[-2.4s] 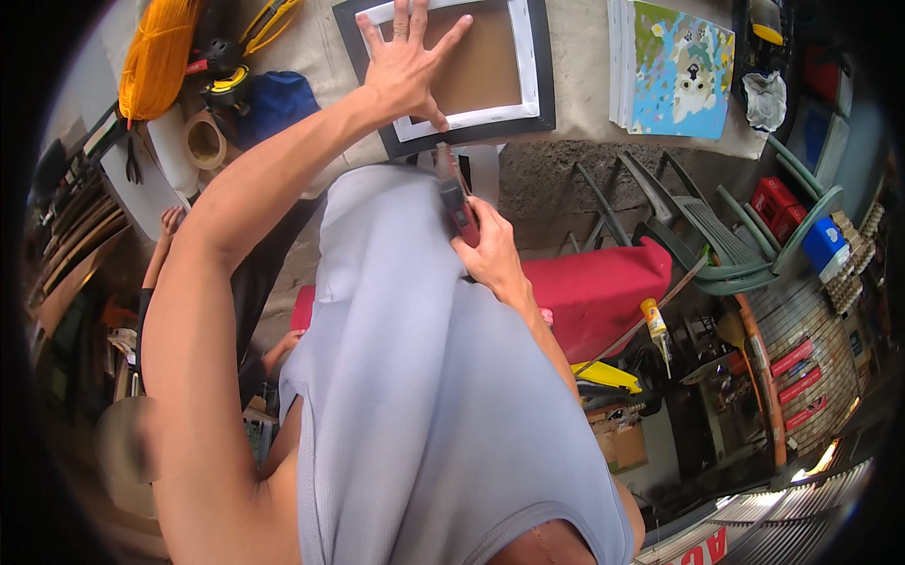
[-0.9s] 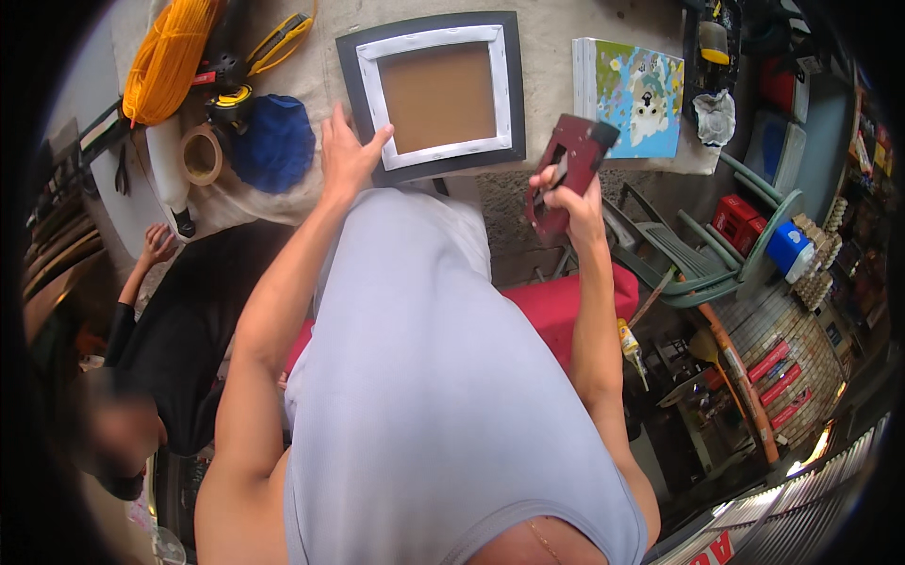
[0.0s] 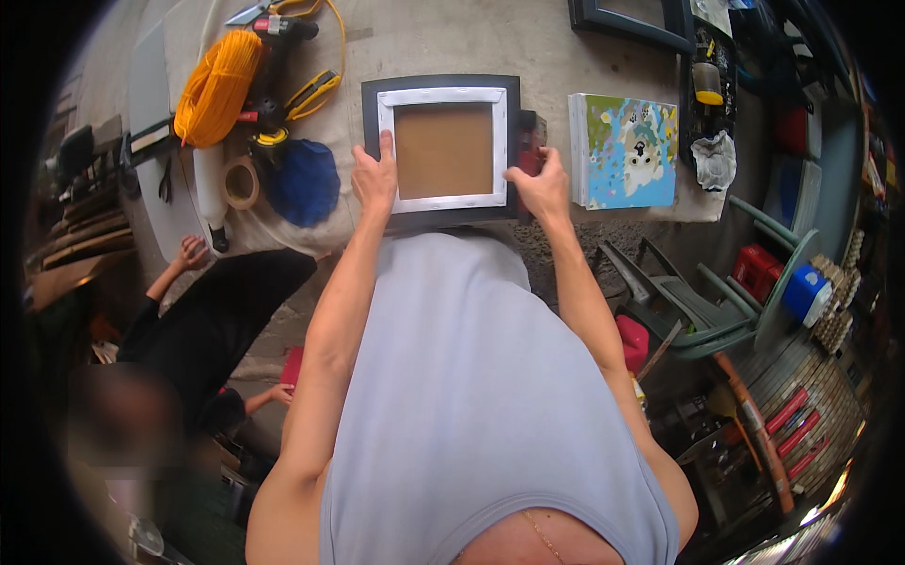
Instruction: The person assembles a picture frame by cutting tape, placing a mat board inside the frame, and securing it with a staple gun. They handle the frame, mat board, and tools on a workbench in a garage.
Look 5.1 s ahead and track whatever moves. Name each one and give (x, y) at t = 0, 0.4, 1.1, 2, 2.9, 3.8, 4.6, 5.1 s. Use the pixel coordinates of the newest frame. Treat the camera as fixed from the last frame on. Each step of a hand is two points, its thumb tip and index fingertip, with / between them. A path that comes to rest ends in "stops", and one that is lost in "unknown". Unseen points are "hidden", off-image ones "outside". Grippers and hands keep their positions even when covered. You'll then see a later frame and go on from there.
black picture frame with white canvas insert: (443, 150) (437, 133) (451, 115) (451, 112) (448, 114) (445, 115) (453, 114) (439, 131)
red staple gun: (529, 158) (545, 216) (504, 226) (464, 219) (512, 203) (558, 164) (530, 94) (471, 215)
left hand: (394, 133)/(364, 151) (404, 88)/(372, 94) (416, 179)/(480, 156) (417, 183)/(479, 167) (452, 172)/(519, 138) (409, 168)/(368, 160) (401, 121)/(382, 143) (423, 72)/(393, 71)
right hand: (510, 172)/(538, 153) (541, 219)/(538, 210) (493, 256)/(501, 243) (463, 249)/(475, 246) (509, 233)/(520, 223) (538, 179)/(551, 156) (511, 120)/(544, 102) (448, 211)/(467, 205)

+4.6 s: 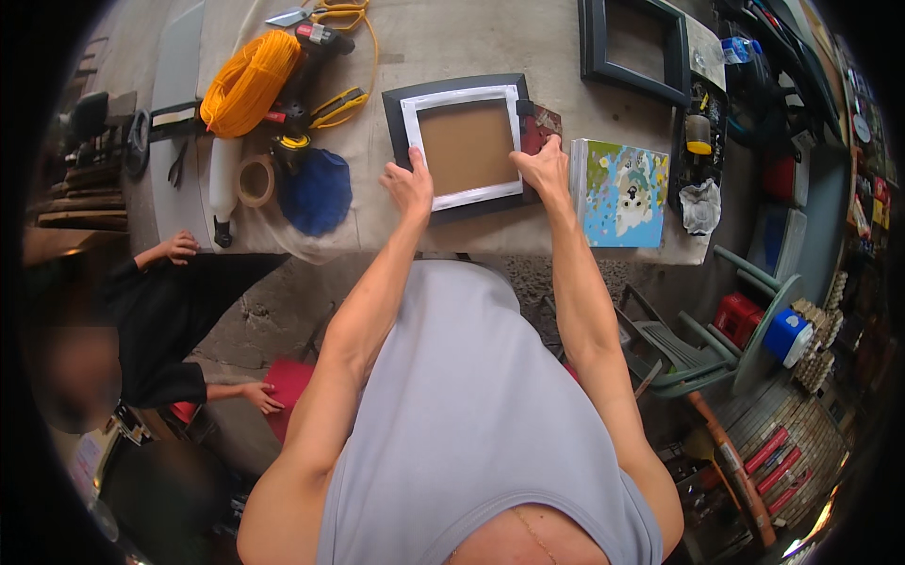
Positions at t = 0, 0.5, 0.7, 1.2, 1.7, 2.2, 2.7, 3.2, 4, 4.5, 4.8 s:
black picture frame with white canvas insert: (465, 147) (450, 162) (462, 148) stops
red staple gun: (537, 136) (472, 243) (468, 251) (467, 267) (431, 254) (426, 250) (463, 250) (474, 247) (512, 249) (517, 236) (538, 264)
left hand: (416, 147)/(394, 166) (443, 104)/(414, 99) (463, 102)/(454, 73) (424, 206)/(476, 207) (410, 209)/(477, 207) unknown
right hand: (518, 158)/(548, 145) (451, 237)/(468, 234) (455, 250)/(462, 242) (445, 296)/(459, 269) (425, 289)/(440, 259) (423, 280)/(432, 274) (451, 280)/(462, 269) (464, 275)/(476, 264) (501, 279)/(508, 271) (509, 263)/(517, 263) (525, 277)/(529, 265)

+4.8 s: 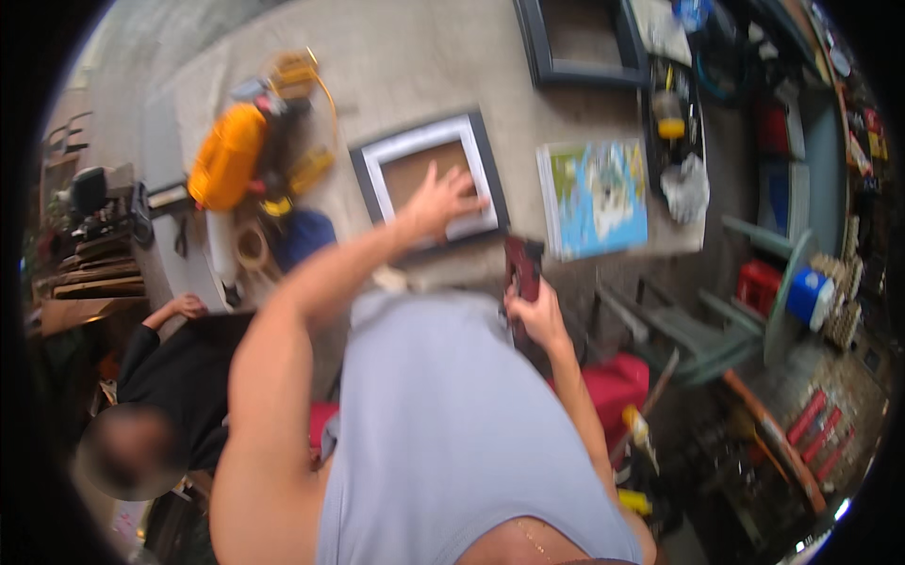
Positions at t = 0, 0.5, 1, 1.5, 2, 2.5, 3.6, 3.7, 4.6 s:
black picture frame with white canvas insert: (427, 181) (429, 181) (435, 183) (420, 200) (425, 184) stops
red staple gun: (522, 282) (508, 170) (499, 165) (471, 255) (459, 323) (477, 276) (468, 273) (467, 273) (427, 284)
left hand: (443, 241)/(488, 201) (402, 208)/(366, 204) (393, 183)/(368, 200) (403, 157)/(373, 148) (435, 154)/(439, 124) (422, 236)/(482, 215) (425, 236)/(481, 216) (425, 236)/(481, 216) (431, 239)/(488, 215)
right hand: (509, 297)/(514, 285) (486, 198)/(515, 180) (465, 181)/(506, 166) (449, 244)/(467, 249) (448, 334)/(457, 309) (468, 304)/(477, 284) (460, 299)/(473, 284) (458, 299)/(471, 285) (421, 313)/(431, 296)

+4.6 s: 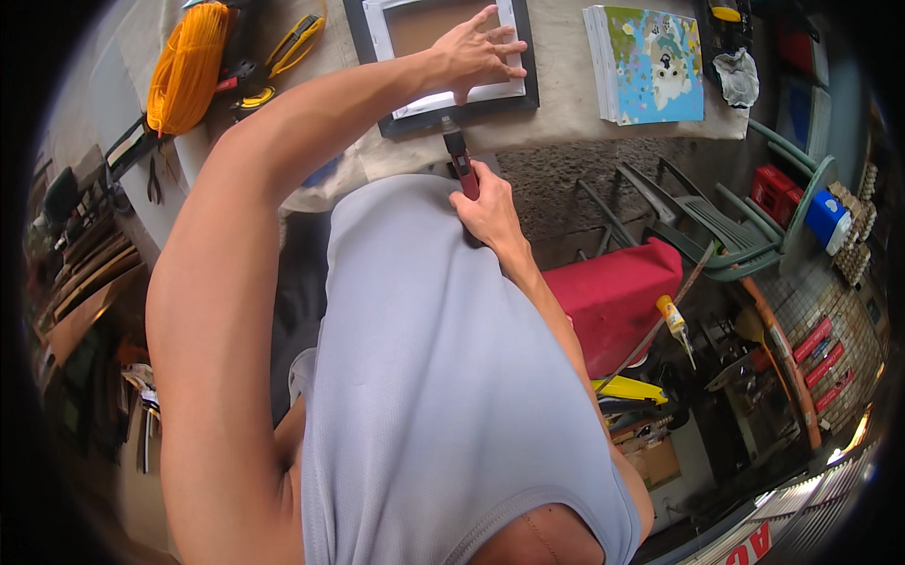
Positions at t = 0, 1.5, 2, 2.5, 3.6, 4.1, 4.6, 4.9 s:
red staple gun: (460, 158) outside outside outside hidden hidden hidden hidden
left hand: (458, 105)/(527, 75) (417, 115)/(358, 94) (425, 121)/(365, 100) (405, 90)/(380, 94) stops
right hand: (457, 193)/(466, 172) outside outside (500, 62)/(518, 36) (503, 57)/(518, 34) (504, 58)/(519, 44) stops

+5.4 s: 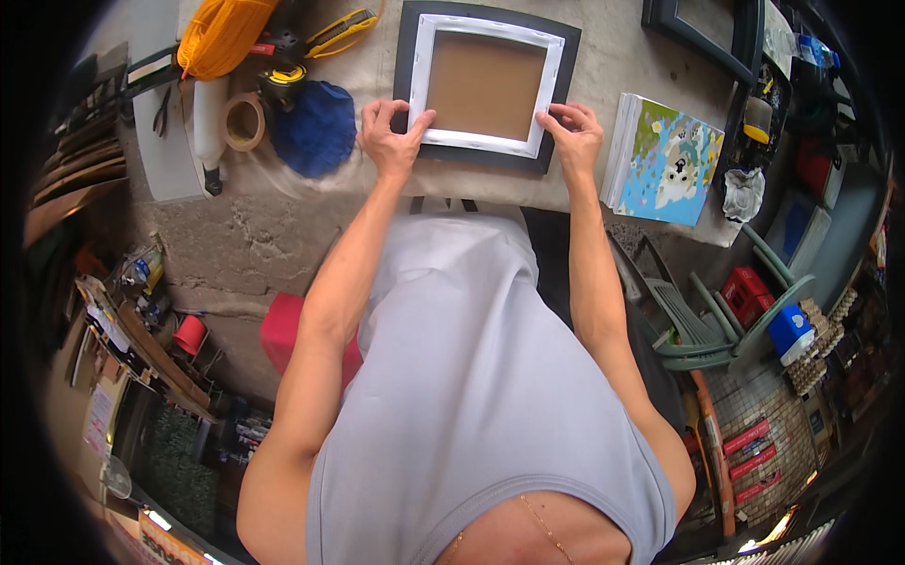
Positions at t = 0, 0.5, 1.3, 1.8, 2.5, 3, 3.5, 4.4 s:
black picture frame with white canvas insert: (484, 86) (485, 86) (485, 85) (485, 85) (485, 85) (482, 87) (485, 84) (495, 207)
left hand: (431, 114)/(405, 109) (431, 114)/(405, 109) (429, 114)/(404, 111) (428, 115)/(404, 110) (429, 114)/(404, 111) (426, 115)/(401, 112) (421, 104)/(381, 78) (510, 286)/(527, 272)
right hand: (540, 115)/(553, 107) (540, 116)/(551, 107) (540, 115)/(551, 107) (539, 115)/(550, 107) (540, 115)/(550, 107) (535, 115)/(547, 107) (545, 159)/(559, 156) (455, 337)/(469, 328)

